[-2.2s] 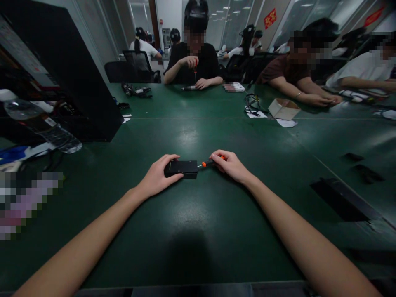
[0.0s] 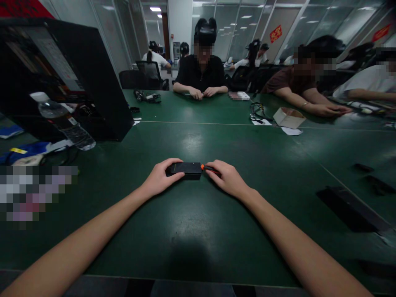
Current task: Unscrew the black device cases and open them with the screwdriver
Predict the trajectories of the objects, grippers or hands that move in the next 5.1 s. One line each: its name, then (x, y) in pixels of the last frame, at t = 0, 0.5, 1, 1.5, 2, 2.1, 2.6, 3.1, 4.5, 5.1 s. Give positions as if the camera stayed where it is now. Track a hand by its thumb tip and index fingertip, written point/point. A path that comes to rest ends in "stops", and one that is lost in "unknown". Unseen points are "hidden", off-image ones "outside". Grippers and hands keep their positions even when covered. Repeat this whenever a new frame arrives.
orange and black screwdriver: (207, 167) (208, 167) (207, 168) (209, 163) (203, 165) (184, 196) stops
black case with green circuit board: (186, 173) (187, 174) (185, 174) (185, 171) (185, 171) (186, 172) (210, 156) (307, 164) (299, 166) (299, 166)
black case lid: (185, 167) (187, 166) (185, 165) (179, 155) (174, 157) (174, 157) (172, 153) (175, 157) (304, 155) (301, 158)
left hand: (184, 173)/(183, 163) (184, 174)/(183, 163) (184, 173)/(183, 162) (173, 157)/(176, 162) (171, 155)/(174, 158) (171, 156)/(174, 159) (170, 153)/(171, 155) (173, 156)/(174, 160) (181, 174)/(187, 171) (181, 175)/(187, 172)
right hand: (207, 172)/(204, 169) (208, 171)/(204, 169) (207, 172)/(203, 169) (210, 169)/(206, 164) (200, 173)/(198, 162) (192, 181)/(193, 162) (213, 163)/(217, 152) (303, 167)/(318, 169) (309, 162)/(319, 163) (308, 162)/(316, 165)

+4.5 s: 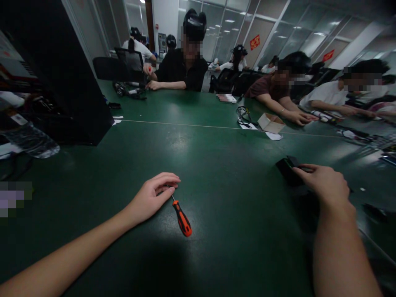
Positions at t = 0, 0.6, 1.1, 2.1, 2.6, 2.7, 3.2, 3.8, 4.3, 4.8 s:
orange and black screwdriver: (179, 213) (179, 213) (179, 213) (179, 213) (179, 213) (179, 213) (174, 211) (217, 154) (198, 154) (191, 154)
black case with green circuit board: hidden hidden hidden hidden hidden (236, 191) (168, 187) (172, 188) stops
black case lid: hidden hidden hidden hidden hidden (236, 184) (168, 181) (171, 183) stops
left hand: (175, 189)/(181, 184) (175, 189)/(182, 186) (174, 187)/(181, 187) (170, 182)/(176, 182) (171, 182)/(176, 181) (171, 181)/(176, 178) (173, 181)/(177, 175) (177, 185)/(180, 178) stops
right hand: (293, 168)/(300, 168) (293, 168)/(298, 170) (279, 145)/(287, 154) unknown

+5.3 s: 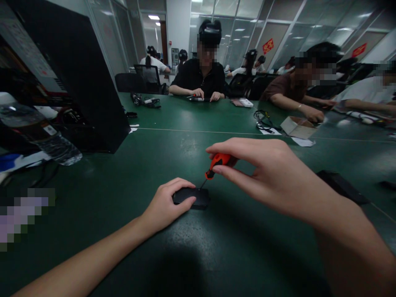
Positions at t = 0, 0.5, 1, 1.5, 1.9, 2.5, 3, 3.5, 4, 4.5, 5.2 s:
orange and black screwdriver: (214, 167) (217, 167) (211, 168) (200, 177) (203, 169) (214, 170) (216, 170) (214, 171) (217, 172) outside (208, 199)
left hand: (194, 198)/(197, 189) (195, 197)/(197, 189) (195, 200)/(197, 190) (196, 202)/(196, 190) (196, 201)/(197, 189) (196, 202)/(197, 188) (196, 207)/(197, 188) (189, 208)/(189, 189) (189, 207)/(189, 189) (193, 208)/(197, 189) unknown
right hand: (218, 166)/(206, 155) (221, 166)/(208, 156) (214, 170)/(198, 159) (204, 183)/(187, 182) (205, 174)/(189, 169) (207, 169)/(186, 153) (214, 172)/(200, 162) (223, 181)/(200, 168) (221, 178)/(200, 158) (161, 274)/(145, 257) (173, 215)/(192, 208)

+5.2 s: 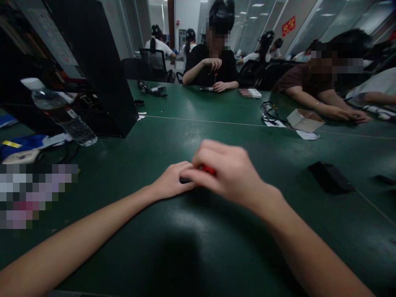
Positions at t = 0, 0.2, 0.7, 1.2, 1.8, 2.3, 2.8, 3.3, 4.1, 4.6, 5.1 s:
orange and black screwdriver: (207, 171) (213, 146) (212, 156) (202, 157) (200, 158) (198, 156) (195, 161) (198, 160) (201, 159) (216, 160) (247, 176)
right hand: (179, 178)/(193, 177) (194, 134)/(212, 141) (194, 147)/(208, 153) (195, 158)/(188, 154) (189, 164)/(181, 148) (210, 151)/(196, 149) (200, 159)/(190, 160) (180, 171)/(187, 159) (197, 166)/(189, 164) (207, 156)/(216, 156) (245, 170)/(256, 182)

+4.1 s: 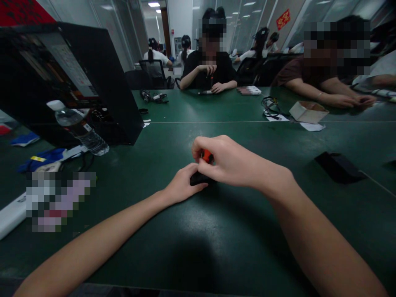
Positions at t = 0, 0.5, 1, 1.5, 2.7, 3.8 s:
orange and black screwdriver: (206, 157) (220, 158) (252, 171) (248, 175) stops
right hand: (203, 163)/(196, 162) (211, 154)/(220, 154) (250, 165)/(262, 177) (248, 166)/(262, 178) (248, 166)/(260, 178) (241, 167)/(255, 181)

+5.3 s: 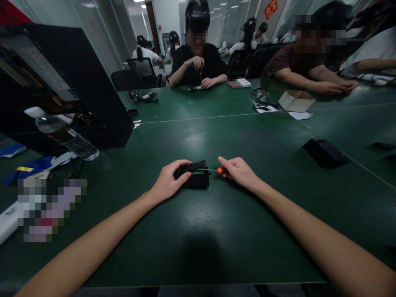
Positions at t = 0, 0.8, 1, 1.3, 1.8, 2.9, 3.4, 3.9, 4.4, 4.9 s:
orange and black screwdriver: (222, 171) (212, 167) (212, 165) (213, 166) (220, 159) (217, 161) (213, 180) stops
black case with green circuit board: (194, 180) (189, 173) (189, 171) (189, 170) (196, 173) (199, 180) (194, 181) stops
black case lid: (192, 167) (186, 160) (185, 158) (185, 158) (194, 165) (199, 172) (196, 164) stops
left hand: (190, 173)/(192, 164) (182, 162)/(186, 161) (180, 160)/(185, 161) (180, 160)/(184, 160) (191, 172)/(190, 159) (191, 177)/(193, 166) (186, 163)/(188, 173) (185, 162)/(189, 173) (185, 163)/(189, 161) (186, 165)/(189, 163)
right hand: (217, 158)/(225, 178) (211, 165)/(214, 175) (210, 165)/(214, 175) (210, 164)/(213, 176) (221, 157)/(223, 170) (215, 160)/(213, 167) (215, 169)/(209, 163) (212, 170)/(206, 160) (208, 167)/(203, 160) (210, 169)/(203, 159)

